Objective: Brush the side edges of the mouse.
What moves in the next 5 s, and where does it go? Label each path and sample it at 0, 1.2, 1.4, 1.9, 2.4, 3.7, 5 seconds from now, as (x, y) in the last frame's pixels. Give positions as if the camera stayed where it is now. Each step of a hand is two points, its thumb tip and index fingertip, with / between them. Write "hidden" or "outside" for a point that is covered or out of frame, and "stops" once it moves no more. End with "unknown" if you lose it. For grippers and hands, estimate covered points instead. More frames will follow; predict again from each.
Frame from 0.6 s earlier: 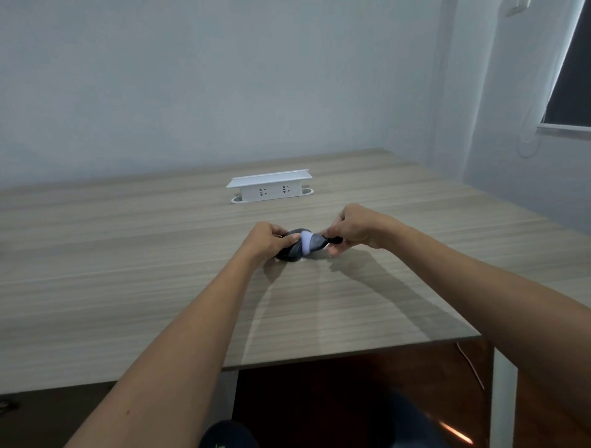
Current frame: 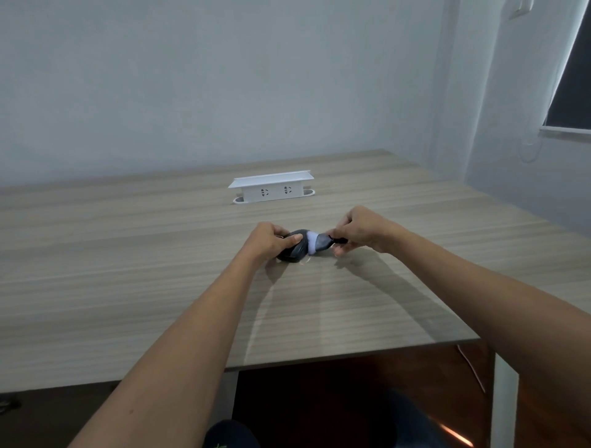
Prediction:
small black brush with white bristles: (324, 242) (324, 239) (324, 236) (313, 233) (316, 237) (319, 236) (305, 241)
left hand: (300, 237)/(294, 240) (273, 242)/(280, 226) (275, 259)/(299, 228) (276, 263)/(288, 235) (274, 262)/(274, 240) stops
right hand: (332, 235)/(337, 244) (331, 229)/(333, 241) (329, 225)/(332, 235) (316, 222)/(322, 231) (318, 225)/(325, 234) (314, 229)/(319, 230) (299, 230)/(306, 232)

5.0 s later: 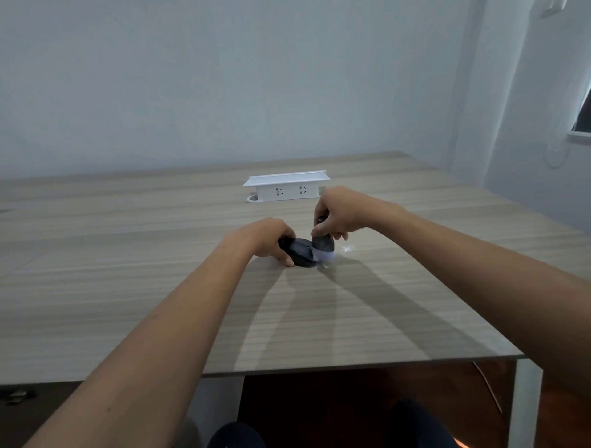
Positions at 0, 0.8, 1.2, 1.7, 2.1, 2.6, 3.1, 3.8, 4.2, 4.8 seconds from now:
left hand: (291, 265)/(290, 245) (292, 263)/(288, 248) (292, 263)/(289, 247) (292, 263)/(288, 249) (293, 263)/(287, 248) (292, 264)/(287, 250) (303, 240)/(277, 251) (300, 236)/(284, 253) stops
right hand: (317, 231)/(324, 234) (320, 226)/(328, 231) (318, 228)/(325, 231) (323, 224)/(329, 229) (322, 223)/(327, 228) (316, 232)/(322, 236) (336, 227)/(339, 235) (326, 231)/(327, 237) (322, 238)/(326, 243) (326, 235)/(328, 237)

